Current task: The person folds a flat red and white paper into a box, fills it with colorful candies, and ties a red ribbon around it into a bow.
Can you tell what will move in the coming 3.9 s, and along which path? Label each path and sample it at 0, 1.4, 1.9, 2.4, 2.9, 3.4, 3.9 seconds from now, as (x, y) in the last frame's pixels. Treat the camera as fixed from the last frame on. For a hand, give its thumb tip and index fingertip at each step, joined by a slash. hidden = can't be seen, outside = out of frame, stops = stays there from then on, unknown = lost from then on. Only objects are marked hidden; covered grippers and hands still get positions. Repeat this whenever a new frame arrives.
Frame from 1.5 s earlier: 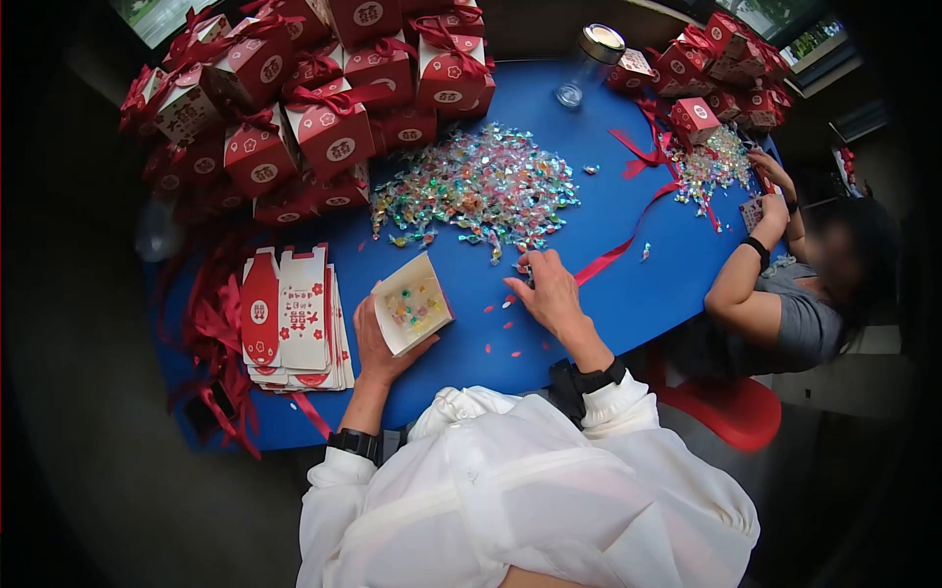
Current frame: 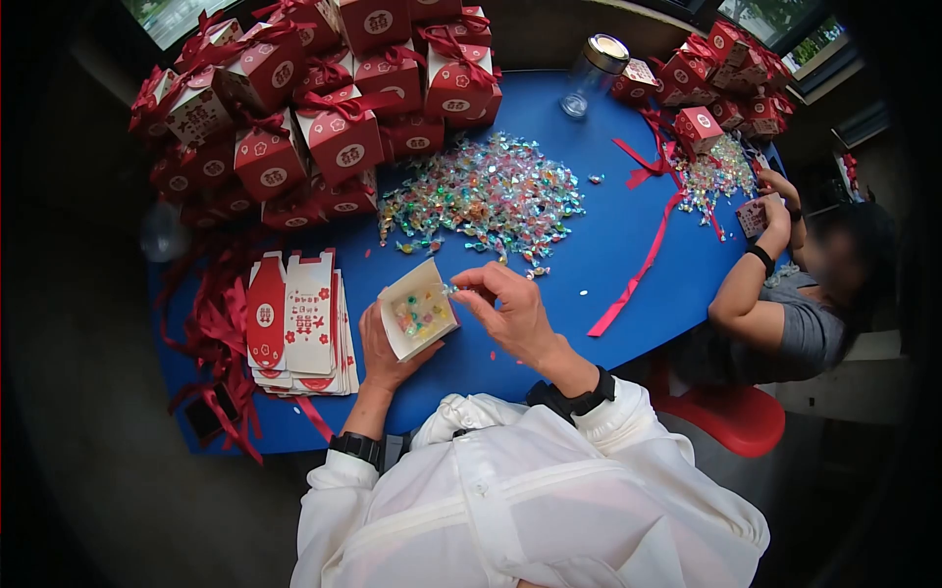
shiny wrapped candy: hidden hidden hidden (464, 273) (465, 314) hidden hidden
right hand: (461, 295)/(467, 278) (477, 260)/(480, 247) (459, 278)/(462, 264) (468, 272)/(472, 263) (464, 248)/(449, 253) (482, 308)/(485, 295) (435, 281)/(436, 269)

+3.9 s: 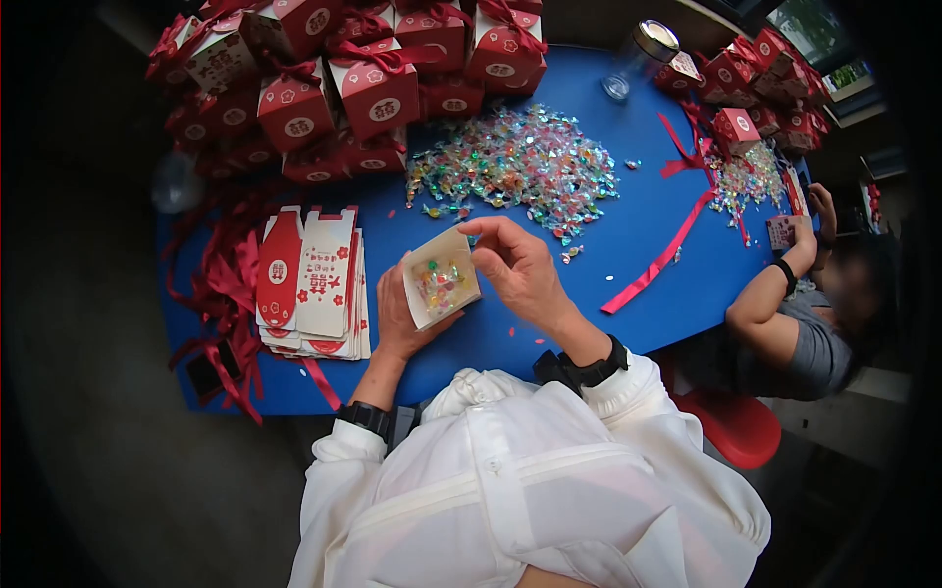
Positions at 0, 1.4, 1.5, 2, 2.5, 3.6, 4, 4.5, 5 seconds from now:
shiny wrapped candy: (573, 251) (500, 264) (447, 281) hidden hidden hidden hidden hidden hidden
left hand: (459, 315)/(415, 257) (460, 314)/(413, 259) (462, 314)/(419, 257) (460, 315)/(411, 258) (458, 312)/(416, 257) (456, 335)/(401, 252) (466, 333)/(405, 261) (468, 340)/(407, 262) (439, 303)/(414, 276)
right hand: (468, 250)/(468, 237) (478, 267)/(488, 255) (452, 284)/(459, 268) (553, 247)/(562, 231) (469, 275)/(470, 268) (523, 258)/(525, 242) (505, 229)/(512, 203) (455, 292)/(458, 229) (468, 274)/(457, 252)

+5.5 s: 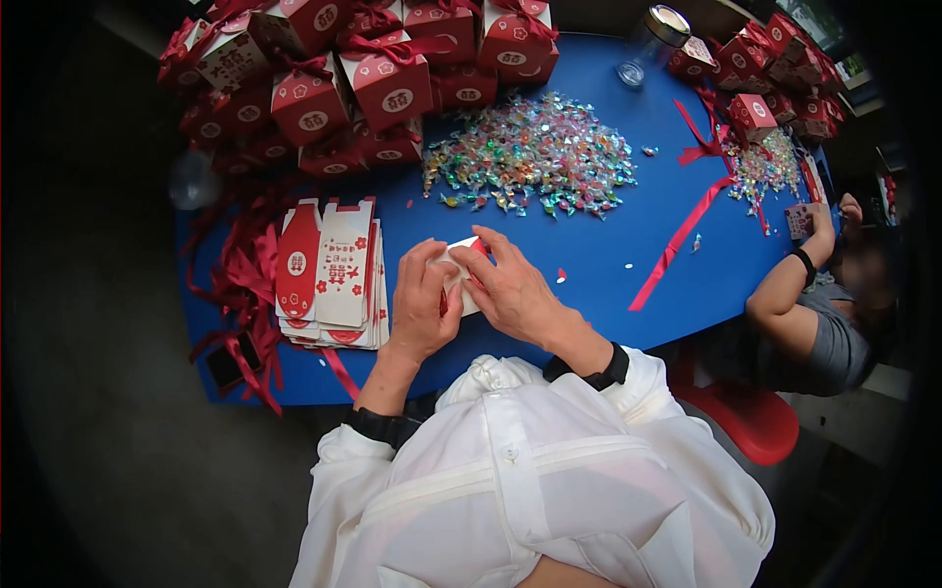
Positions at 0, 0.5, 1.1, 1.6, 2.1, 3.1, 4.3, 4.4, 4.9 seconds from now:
red satin ribbon: hidden hidden (265, 255) (263, 259) (289, 287) (601, 252) (513, 283) (536, 293) (552, 287)
left hand: (460, 290)/(456, 268) (472, 284)/(446, 232) (276, 249)/(266, 243) (263, 272)/(260, 273) (277, 277)/(287, 276) (465, 330)/(476, 317) (508, 314)/(526, 309) (524, 324)/(542, 328) (433, 341)/(410, 278)
right hand: (475, 282)/(461, 249) (472, 299)/(457, 233) (470, 297)/(470, 222) (473, 281)/(476, 217) (467, 302)/(481, 215) (640, 197)/(618, 190) (538, 327)/(526, 293) (546, 317)/(526, 275) (546, 235)/(528, 228)

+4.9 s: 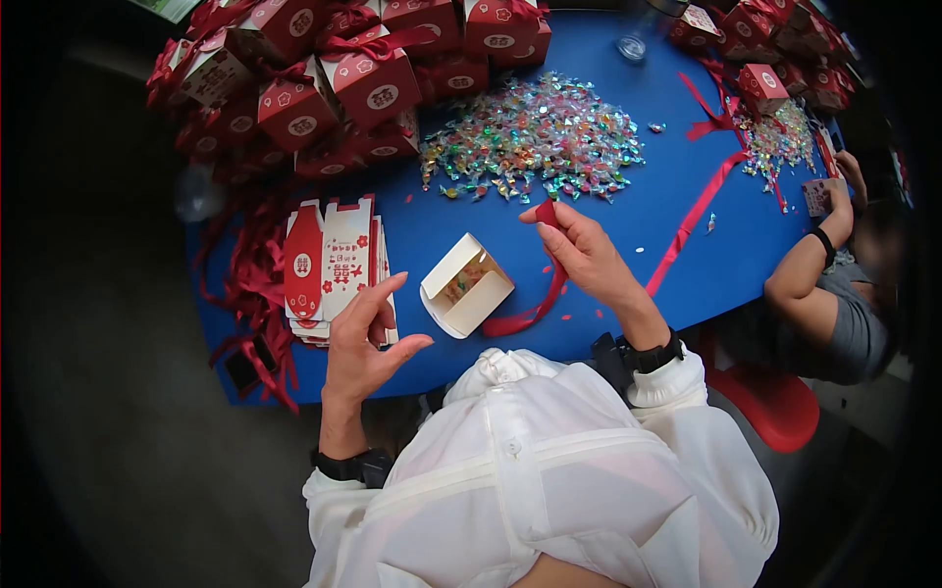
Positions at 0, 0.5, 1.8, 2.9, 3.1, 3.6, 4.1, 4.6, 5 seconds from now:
red satin ribbon: (553, 279) (516, 302) (504, 314) (527, 311) (531, 313) (527, 310) (523, 307) (494, 297) (501, 309)
left hand: (431, 340)/(405, 277) (457, 315)/(447, 265) (475, 289)/(462, 255) (474, 271)/(471, 267) (477, 278)/(475, 266) (481, 278)/(479, 267) (476, 278)/(473, 273) (434, 281)/(434, 280) (453, 307)/(429, 255)
right hand: (543, 225)/(525, 218) (504, 270)/(486, 242) (488, 278)/(477, 246) (506, 259)/(507, 269) (509, 276)/(515, 283) (509, 285)/(523, 291) (496, 281)/(514, 279) (455, 279)/(449, 271) (459, 280)/(463, 279)

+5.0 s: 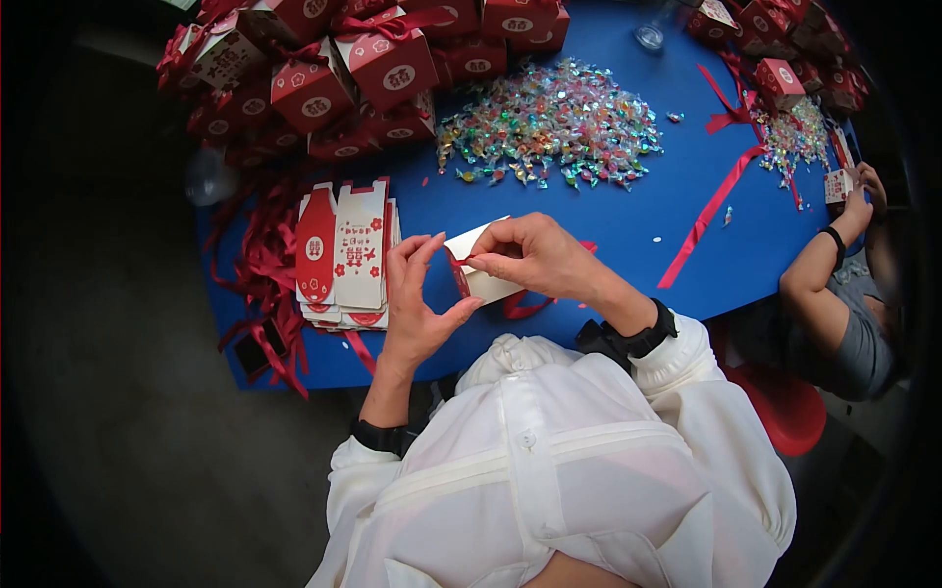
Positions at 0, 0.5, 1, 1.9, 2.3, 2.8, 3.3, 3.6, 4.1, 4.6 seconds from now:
red satin ribbon: (518, 294) (514, 296) (509, 293) (483, 265) (477, 277) (452, 278) (438, 302) (442, 298) (461, 268) (464, 258)
left hand: (469, 292)/(445, 238) (455, 294)/(439, 244) (455, 294)/(440, 242) (415, 280)/(419, 282) (408, 272)/(416, 276) (384, 258)/(394, 263) (351, 300)/(352, 307) (433, 321)/(422, 318) (429, 260)/(480, 255) (481, 284)/(489, 257)
right hand: (476, 263)/(480, 263) (468, 276)/(474, 272) (461, 277)/(466, 272) (518, 241)/(514, 225) (478, 313)/(466, 253) (472, 288)/(459, 267) (476, 286)/(478, 274) (477, 287)/(481, 275) (499, 272)/(489, 246) (465, 243)/(469, 247)

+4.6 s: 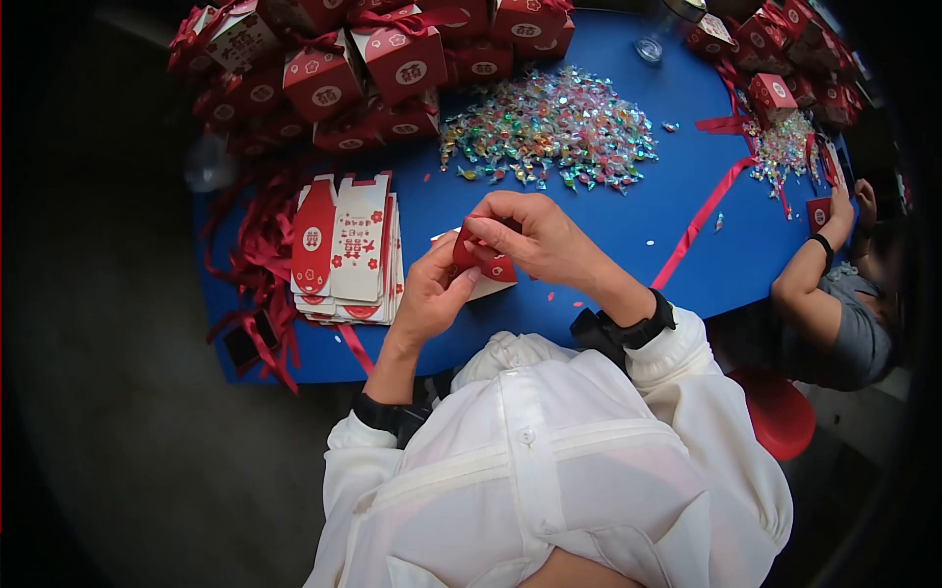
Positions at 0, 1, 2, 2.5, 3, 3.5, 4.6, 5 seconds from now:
red satin ribbon: (468, 247) (507, 236) (485, 214) (500, 240) (485, 274) (476, 277) (475, 260) (475, 257)
left hand: (483, 274)/(492, 248) (489, 271)/(486, 263) (482, 265)/(484, 262) (479, 256)/(483, 241) (478, 271)/(485, 260) (469, 265)/(475, 250) (468, 257)/(469, 249) (464, 256)/(466, 247)
right hand: (472, 231)/(474, 235) (552, 164)/(537, 173) (535, 196)/(519, 175) (587, 161)/(564, 162) (501, 265)/(495, 258) (486, 258)/(486, 251) (500, 215)/(502, 204) (521, 234)/(504, 220)

